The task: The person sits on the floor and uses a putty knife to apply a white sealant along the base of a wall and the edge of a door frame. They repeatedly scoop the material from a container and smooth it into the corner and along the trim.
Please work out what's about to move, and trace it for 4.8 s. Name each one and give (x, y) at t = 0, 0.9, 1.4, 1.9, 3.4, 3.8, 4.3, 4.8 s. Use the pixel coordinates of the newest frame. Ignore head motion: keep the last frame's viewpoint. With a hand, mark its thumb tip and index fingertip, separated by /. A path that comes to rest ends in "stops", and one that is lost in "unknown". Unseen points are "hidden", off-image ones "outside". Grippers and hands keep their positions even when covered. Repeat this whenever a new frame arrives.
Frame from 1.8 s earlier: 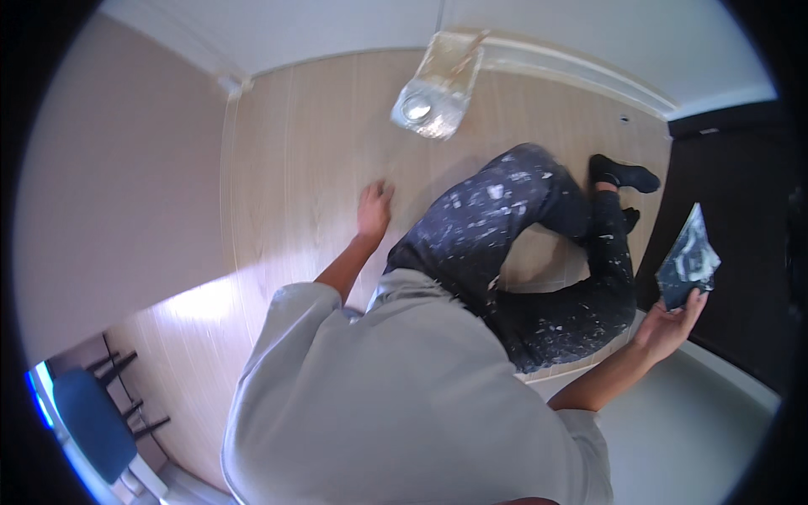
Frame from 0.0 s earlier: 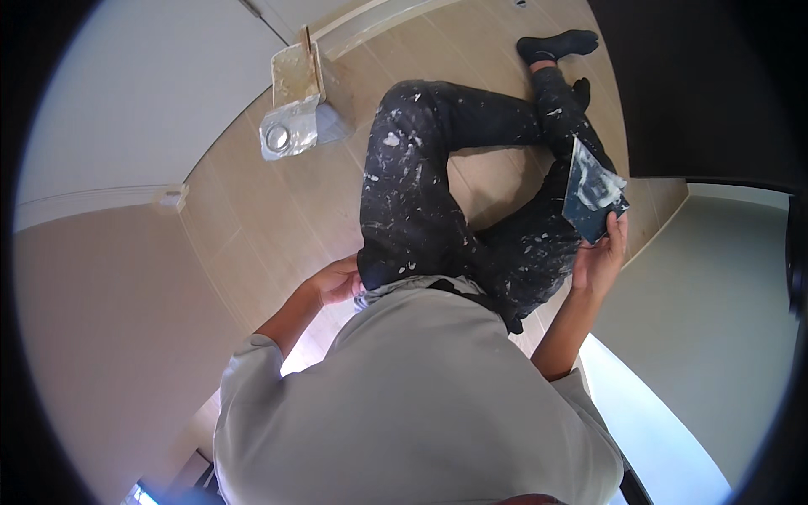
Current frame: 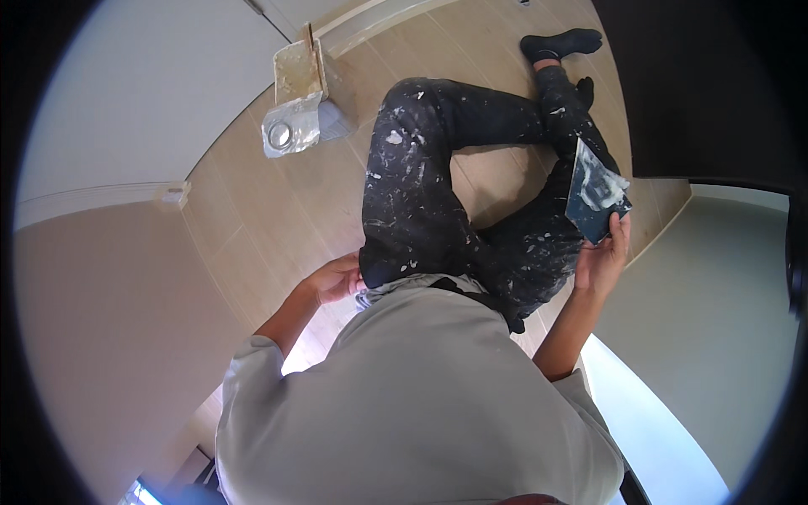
blue steel putty blade: (593, 196) (520, 26) outside outside (444, 10) (347, 43) (334, 40) (346, 46)
gray steel putty blade: hidden hidden hidden hidden outside (367, 12) (383, 13) (353, 16)
left hand: (361, 252)/(379, 253) (312, 313)/(287, 298) (327, 269)/(313, 255) (337, 239)/(318, 234) (351, 326)/(348, 327) (285, 177)/(293, 193) (318, 52)/(324, 48) (318, 50)/(332, 42)
right hand: (617, 214)/(618, 195) (538, 12)/(538, 11) unknown

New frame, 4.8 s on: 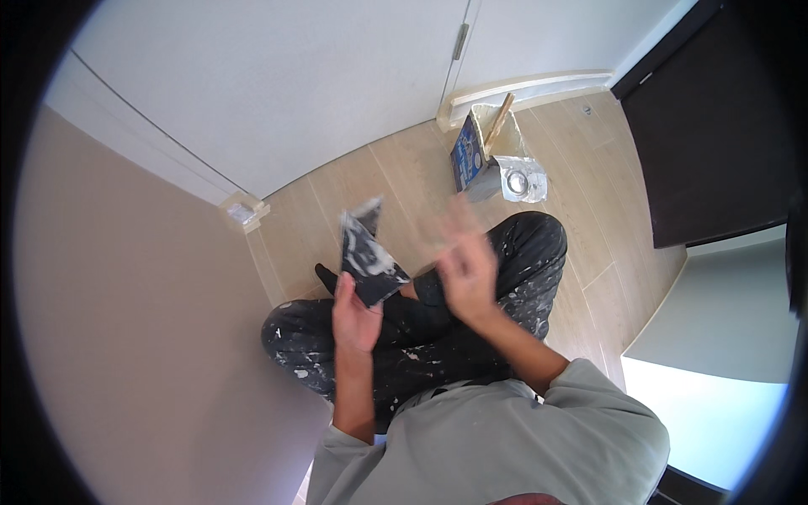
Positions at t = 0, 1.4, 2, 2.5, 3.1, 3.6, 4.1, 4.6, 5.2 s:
blue steel putty blade: (370, 265) (300, 237) (313, 230) (313, 232) (320, 239) (322, 235) (324, 235) (326, 236) (323, 228)
gray steel putty blade: (365, 216) (289, 198) (293, 192) (296, 199) (303, 206) (307, 203) (313, 203) (310, 203) (302, 199)
rectangular putty tin with attached lid: (489, 151) (497, 172) (502, 187) (502, 187) (502, 187) (502, 187) (502, 187) (499, 188) (494, 193)
wooden stirring stick: (499, 124) (499, 124) (499, 124) (514, 171) (524, 164) (519, 166) (510, 177) (513, 169) (516, 175)
left hand: (338, 275)/(351, 260) (280, 242)/(286, 231) (284, 226)/(298, 217) (287, 229)/(300, 219) (297, 232)/(308, 225) (299, 228)/(311, 221) (302, 228)/(314, 220) (302, 228)/(313, 219) (297, 227)/(308, 218)
right hand: (451, 247)/(456, 215) (558, 155)/(551, 151) (470, 165)/(470, 139) (500, 156)/(513, 157) (516, 145)/(524, 151) (517, 148)/(519, 152) (505, 155)/(509, 159) (513, 150)/(508, 158) (520, 153)/(515, 161)

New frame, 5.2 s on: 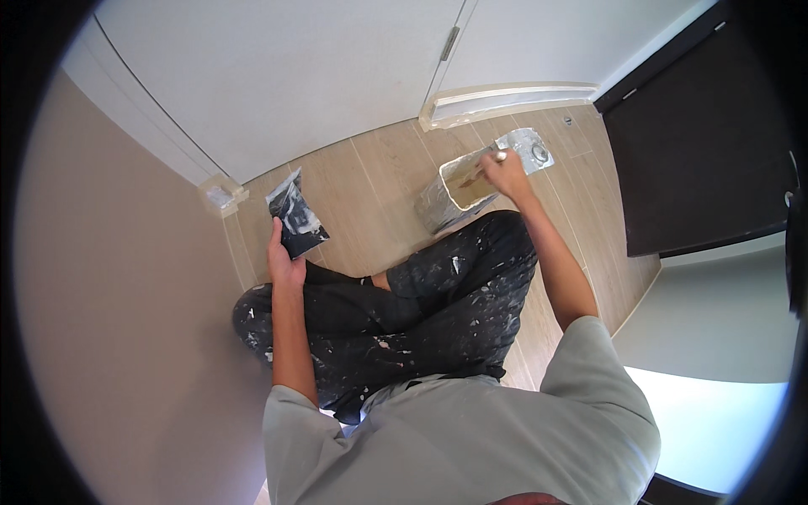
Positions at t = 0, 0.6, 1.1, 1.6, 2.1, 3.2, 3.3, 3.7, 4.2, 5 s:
blue steel putty blade: (299, 222) (303, 227) (303, 225) (309, 226) (380, 174) (446, 157) (445, 161) (436, 163) (443, 157) (457, 147)
gray steel putty blade: (282, 193) (287, 200) (289, 197) (297, 197) (362, 141) (432, 127) (431, 127) (421, 127) (434, 118) (493, 109)
wooden stirring stick: (481, 172) (484, 168) (477, 174) (474, 181) (553, 177) (566, 216) (574, 214) (587, 195) (506, 183) (506, 183)
left hand: (275, 219)/(285, 212) (279, 220)/(291, 216) (279, 218)/(293, 213) (284, 217)/(299, 213) (352, 155)/(363, 161) (425, 133)/(432, 144) (425, 136)/(431, 147) (415, 137)/(421, 148) (423, 130)/(429, 138) (439, 114)/(447, 126)
right hand: (487, 157)/(483, 165) (496, 153)/(489, 163) (486, 157)/(482, 165) (487, 162)/(484, 171) (597, 165)/(579, 166) (594, 247)/(589, 231) (604, 248)/(599, 232) (616, 211)/(606, 203) (533, 159)/(525, 159) (521, 108)/(507, 113)

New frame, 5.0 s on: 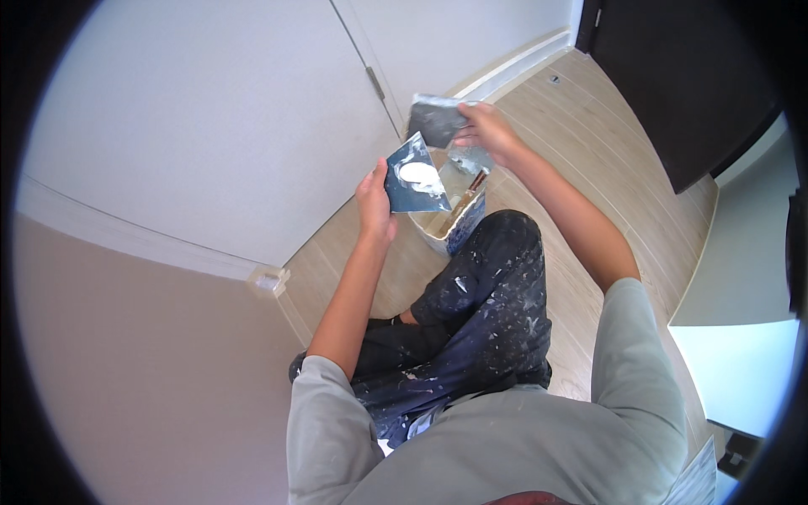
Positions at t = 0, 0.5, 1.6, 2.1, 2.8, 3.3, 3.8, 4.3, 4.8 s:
blue steel putty blade: (414, 178) (399, 181) (383, 255) (333, 323) (309, 357) (310, 349) (312, 350) (288, 346) (265, 360)
gray steel putty blade: (438, 121) (486, 153) (429, 190) (329, 325) (306, 311) (302, 274) (306, 288) (286, 285) (273, 326)
left hand: (381, 159)/(397, 163) (358, 175)/(379, 171) (345, 256)/(368, 261) (296, 319)/(313, 307) (272, 355)/(291, 340) (274, 346)/(293, 329) (280, 350)/(295, 334) (273, 372)/(282, 348) (272, 382)/(262, 346)
right hand: (461, 105)/(455, 116) (510, 153)/(498, 155) (460, 175)/(440, 171) (349, 333)/(319, 322) (341, 304)/(305, 334) (336, 275)/(298, 297) (341, 290)/(305, 309) (287, 273)/(294, 283) (273, 316)/(279, 322)

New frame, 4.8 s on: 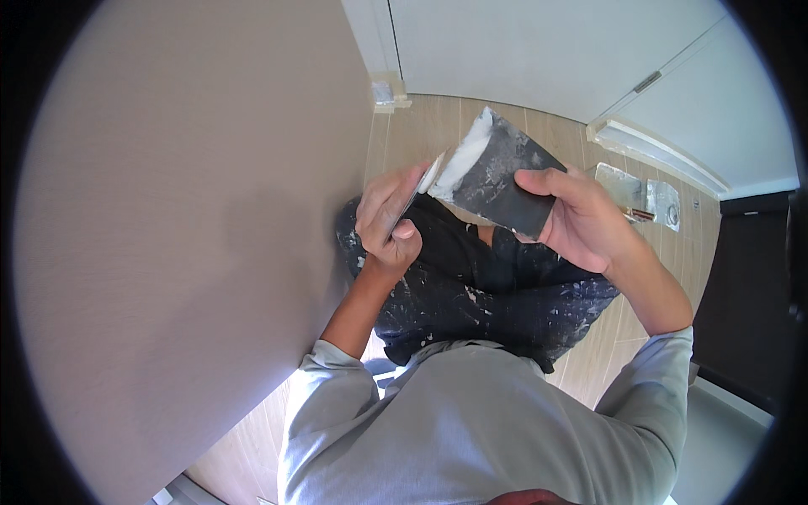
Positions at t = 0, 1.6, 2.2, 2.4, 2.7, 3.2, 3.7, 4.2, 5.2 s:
blue steel putty blade: (417, 192) (367, 285) stops
gray steel putty blade: (499, 174) (394, 123) (389, 121) (388, 116) (387, 110) (388, 114) (390, 122) (384, 109) (388, 118)
left hand: (413, 227)/(414, 170) (353, 254)/(367, 277) stops
right hand: (533, 172)/(502, 175) (392, 123)/(392, 123) (388, 116)/(387, 118) (386, 110)/(385, 113) (383, 105)/(383, 107) (387, 113)/(386, 114) (389, 121)/(387, 121) (383, 104)/(382, 107) (385, 115)/(386, 116)

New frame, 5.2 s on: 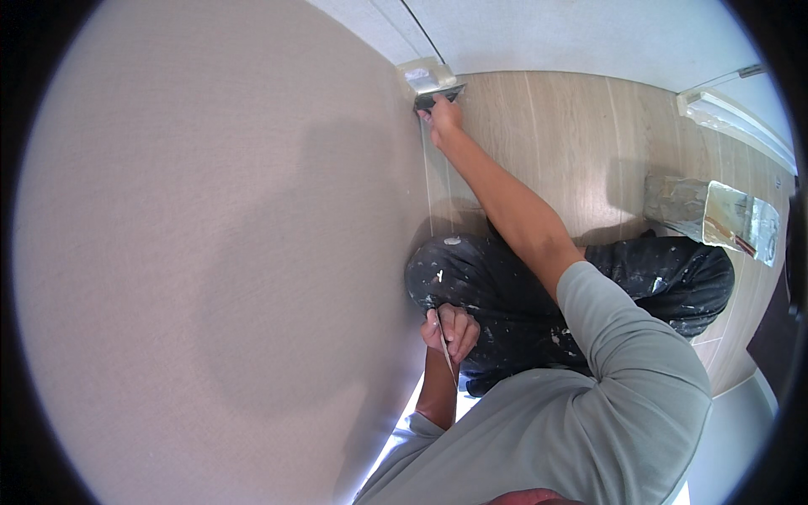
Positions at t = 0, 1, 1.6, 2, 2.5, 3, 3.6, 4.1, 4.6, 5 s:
blue steel putty blade: (444, 345) (449, 339) (477, 282) (526, 320) (496, 394) (468, 276) (453, 307) stops
gray steel putty blade: (437, 97) (435, 89) (543, 344) (605, 233) (655, 389) (563, 162) (449, 105) (443, 103) (428, 92) (424, 88)
left hand: (424, 310)/(445, 341) (429, 304)/(448, 331) (438, 262)/(488, 248) (456, 303)/(510, 271) (491, 438)/(478, 360) (417, 288)/(441, 259) (414, 292)/(441, 275) (413, 296)/(443, 282) (411, 294)/(440, 277) (411, 296)/(438, 277)
right hand: (433, 94)/(434, 94) (437, 91)/(434, 87) (558, 339)/(524, 360) (626, 252)/(595, 258) (710, 394)/(662, 363) (599, 164)/(552, 150) (443, 107)/(443, 104) (434, 98)/(437, 99) (419, 88)/(418, 89) (416, 84)/(414, 84)

